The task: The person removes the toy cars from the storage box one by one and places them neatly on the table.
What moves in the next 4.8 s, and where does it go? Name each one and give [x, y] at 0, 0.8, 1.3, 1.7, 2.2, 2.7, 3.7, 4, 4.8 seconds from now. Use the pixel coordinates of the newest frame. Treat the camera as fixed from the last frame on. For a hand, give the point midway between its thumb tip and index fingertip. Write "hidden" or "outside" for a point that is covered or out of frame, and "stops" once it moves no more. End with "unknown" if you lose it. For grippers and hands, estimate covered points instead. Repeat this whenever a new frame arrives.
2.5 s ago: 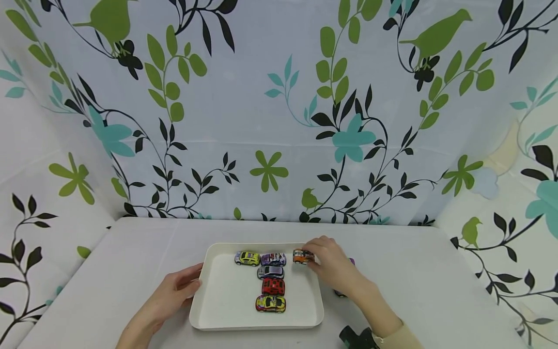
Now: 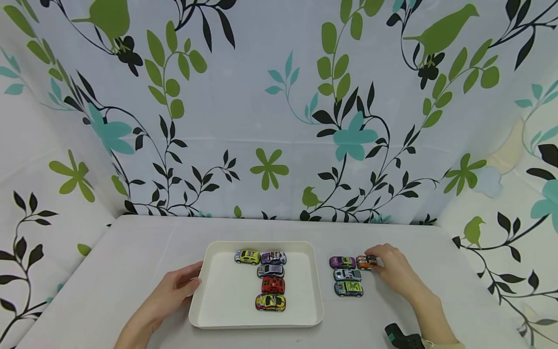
right hand: [364, 261] [364, 261] [360, 256] [347, 256] [319, 267] [291, 285] [274, 303] stops

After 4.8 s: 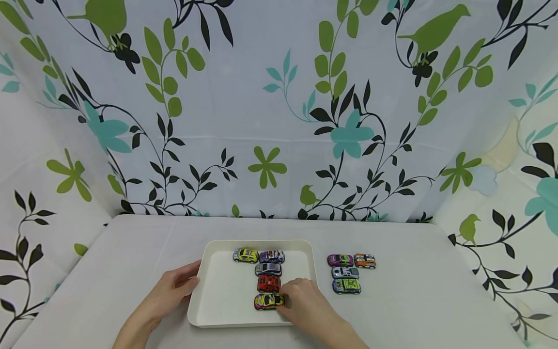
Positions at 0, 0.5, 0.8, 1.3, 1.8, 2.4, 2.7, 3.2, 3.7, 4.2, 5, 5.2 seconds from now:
yellow toy car with pink trim: [269, 302] [271, 301] [273, 298] [290, 287] [309, 281] [329, 275] [335, 273] [341, 271] [354, 268] [370, 267] [374, 272] [374, 272]
right hand: [274, 304] [275, 302] [279, 299] [294, 288] [313, 284] [333, 279] [339, 277] [345, 274] [358, 270] [374, 270] [377, 274] [376, 275]

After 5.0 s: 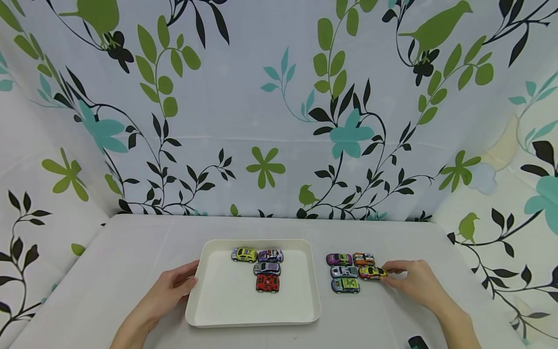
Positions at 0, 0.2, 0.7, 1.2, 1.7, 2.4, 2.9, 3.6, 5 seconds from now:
right hand: [376, 274] [375, 274] [373, 274] [373, 274] [373, 274] [367, 271] [340, 273] [290, 281] [269, 284]

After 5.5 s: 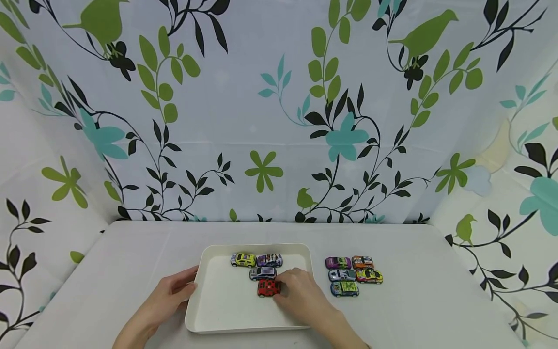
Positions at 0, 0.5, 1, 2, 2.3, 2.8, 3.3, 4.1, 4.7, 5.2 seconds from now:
red toy car: [269, 288] [270, 288] [275, 289] [294, 282] [307, 276] [328, 277] [341, 278] [370, 282] [374, 289] [373, 290]
right hand: [270, 288] [273, 289] [276, 288] [296, 283] [309, 278] [330, 278] [341, 279] [371, 284] [375, 291] [373, 292]

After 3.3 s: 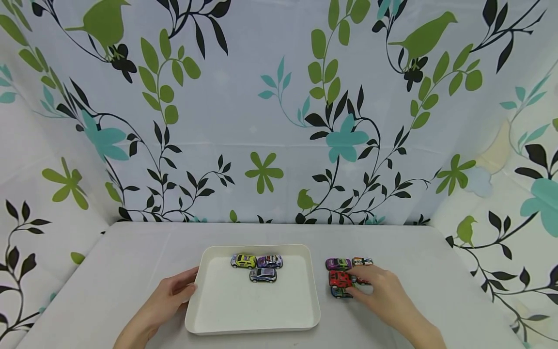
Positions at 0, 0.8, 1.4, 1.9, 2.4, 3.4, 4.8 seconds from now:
red toy car: [341, 279] [370, 283] [374, 290] stops
right hand: [341, 281] [371, 285] [375, 293] [373, 294] [374, 295] [373, 288] [282, 273]

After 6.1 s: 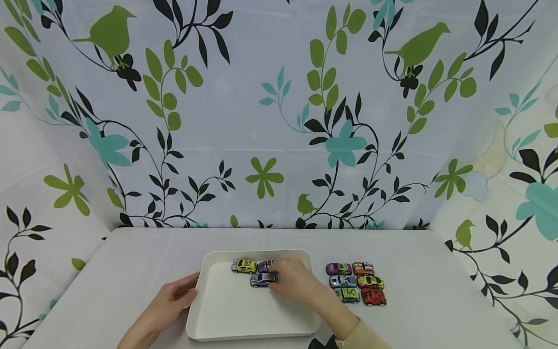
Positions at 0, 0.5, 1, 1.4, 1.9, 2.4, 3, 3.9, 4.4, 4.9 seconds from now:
silver-gray toy car: [263, 279] [264, 280] [265, 280] [268, 280] [273, 279] [281, 276] [297, 268] [349, 257] [370, 254] [384, 259]
right hand: [265, 279] [267, 281] [268, 282] [270, 280] [276, 277] [283, 274] [299, 268] [352, 258] [373, 256] [387, 259]

